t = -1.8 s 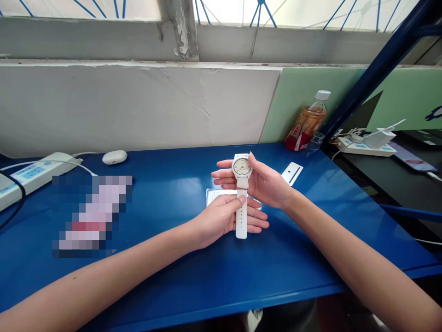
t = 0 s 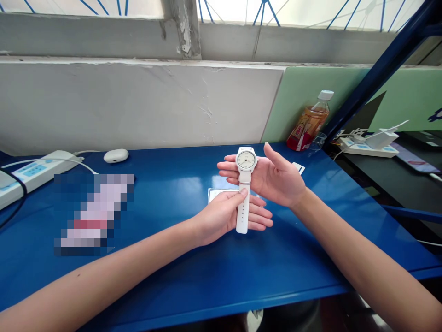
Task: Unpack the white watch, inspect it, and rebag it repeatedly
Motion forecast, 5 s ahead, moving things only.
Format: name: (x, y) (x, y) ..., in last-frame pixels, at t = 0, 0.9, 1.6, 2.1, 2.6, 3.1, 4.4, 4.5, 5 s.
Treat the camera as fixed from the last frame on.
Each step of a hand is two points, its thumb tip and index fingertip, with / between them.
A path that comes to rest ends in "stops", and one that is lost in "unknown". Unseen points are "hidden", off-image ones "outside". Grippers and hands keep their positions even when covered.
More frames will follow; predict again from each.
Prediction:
white wristwatch: (245, 179) (247, 180) (246, 179) (252, 175) (251, 177) (251, 178) (264, 156) (268, 152) (262, 171)
left hand: (250, 187)/(267, 206) (250, 190)/(267, 208) (250, 190)/(267, 208) (261, 190)/(265, 199) (255, 192)/(268, 206) (262, 194)/(270, 209) (257, 188)/(268, 209) (257, 190)/(267, 208) (262, 198)/(263, 193)
right hand: (261, 141)/(227, 159) (260, 142)/(227, 163) (255, 155)/(228, 162) (259, 146)/(245, 154) (244, 166)/(230, 157) (247, 156)/(230, 156) (281, 127)/(254, 130) (285, 126)/(260, 126) (271, 136)/(244, 142)

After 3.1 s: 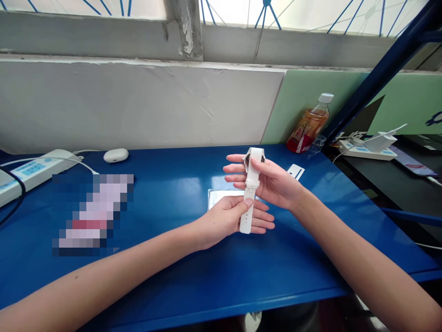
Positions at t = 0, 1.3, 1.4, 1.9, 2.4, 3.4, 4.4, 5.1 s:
white wristwatch: (252, 179) (265, 157) (268, 154) (263, 172) (248, 181) (252, 189) (249, 190) (244, 177)
left hand: (262, 196)/(271, 211) (258, 190)/(268, 210) (258, 191)/(267, 210) (262, 199)/(263, 194) (262, 197)/(262, 197) (266, 197)/(268, 209) (262, 195)/(265, 209) (247, 178)/(252, 194)
right hand: (248, 157)/(231, 158) (281, 129)/(255, 131) (286, 128)/(261, 128) (272, 138)/(245, 143) (255, 154)/(222, 174) (275, 137)/(228, 160) (277, 136)/(228, 163) (268, 139)/(239, 149)

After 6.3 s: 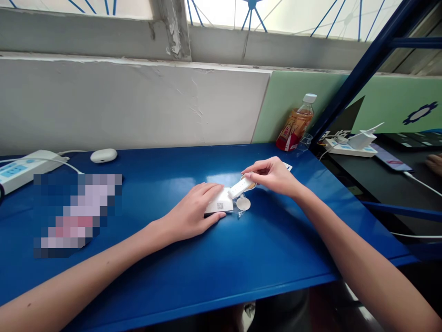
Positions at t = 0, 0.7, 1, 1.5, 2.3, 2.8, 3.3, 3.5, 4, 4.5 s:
white wristwatch: (242, 186) (230, 192) (231, 192) (228, 193) (225, 194) (222, 194) stops
right hand: (247, 178)/(241, 177) (235, 187)/(235, 186) (242, 194)/(238, 189) (236, 197)/(231, 191) (248, 192)/(230, 186) (240, 196)/(226, 175) (245, 184)/(233, 179) (238, 195)/(225, 190) (230, 205)/(226, 199) (230, 209)/(221, 194)

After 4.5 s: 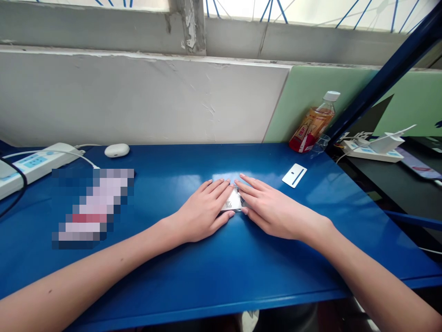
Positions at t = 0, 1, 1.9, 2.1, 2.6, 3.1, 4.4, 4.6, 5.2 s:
right hand: (242, 210)/(233, 195) (229, 233)/(229, 194) (252, 186)/(238, 178) (251, 189)/(236, 184) (248, 193)/(241, 190) (239, 207)/(239, 202) (228, 226)/(233, 195) (237, 202)/(235, 196) (249, 193)/(238, 193)

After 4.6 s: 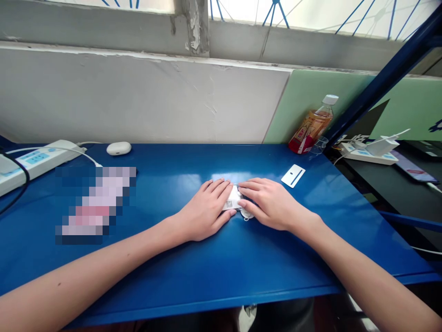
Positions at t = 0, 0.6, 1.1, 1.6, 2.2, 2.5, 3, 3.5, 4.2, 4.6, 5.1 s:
white wristwatch: (234, 196) (239, 199) (247, 190) (241, 193) (239, 197) stops
clear plastic bag with paper insert and round tag: (232, 199) (235, 201) (243, 195) (241, 199) (241, 202) (239, 201) stops
left hand: (236, 211)/(236, 188) (233, 215)/(242, 181) (216, 195)/(227, 168) (231, 208)/(234, 174) (239, 220)/(235, 186) (237, 223)/(236, 183) (233, 226)/(234, 183) (231, 222)/(232, 180) stops
right hand: (238, 201)/(236, 195) (249, 192)/(239, 192) (259, 176)/(256, 179) (249, 176)/(246, 180) (248, 209)/(241, 183) (252, 225)/(242, 179) (251, 226)/(242, 178) (250, 226)/(240, 180) (250, 224)/(241, 178) (250, 224)/(242, 177) (251, 222)/(243, 175)

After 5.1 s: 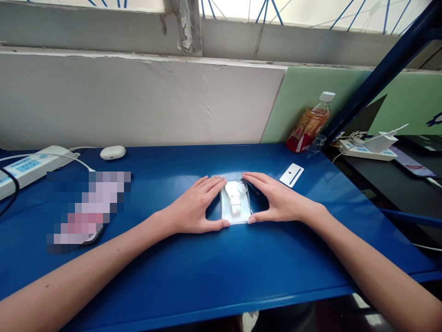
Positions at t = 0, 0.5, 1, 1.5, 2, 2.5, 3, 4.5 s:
left hand: (230, 226)/(231, 183) (230, 226)/(230, 181) (230, 225)/(228, 181) (229, 222)/(229, 181) (217, 196)/(224, 181) (228, 214)/(227, 184) (230, 215)/(223, 183) (229, 213)/(221, 181)
right hand: (249, 225)/(240, 177) (250, 223)/(241, 177) (250, 222)/(242, 177) (249, 221)/(240, 180) (250, 196)/(245, 186) (250, 205)/(243, 183) (250, 214)/(242, 183) (254, 207)/(247, 176)

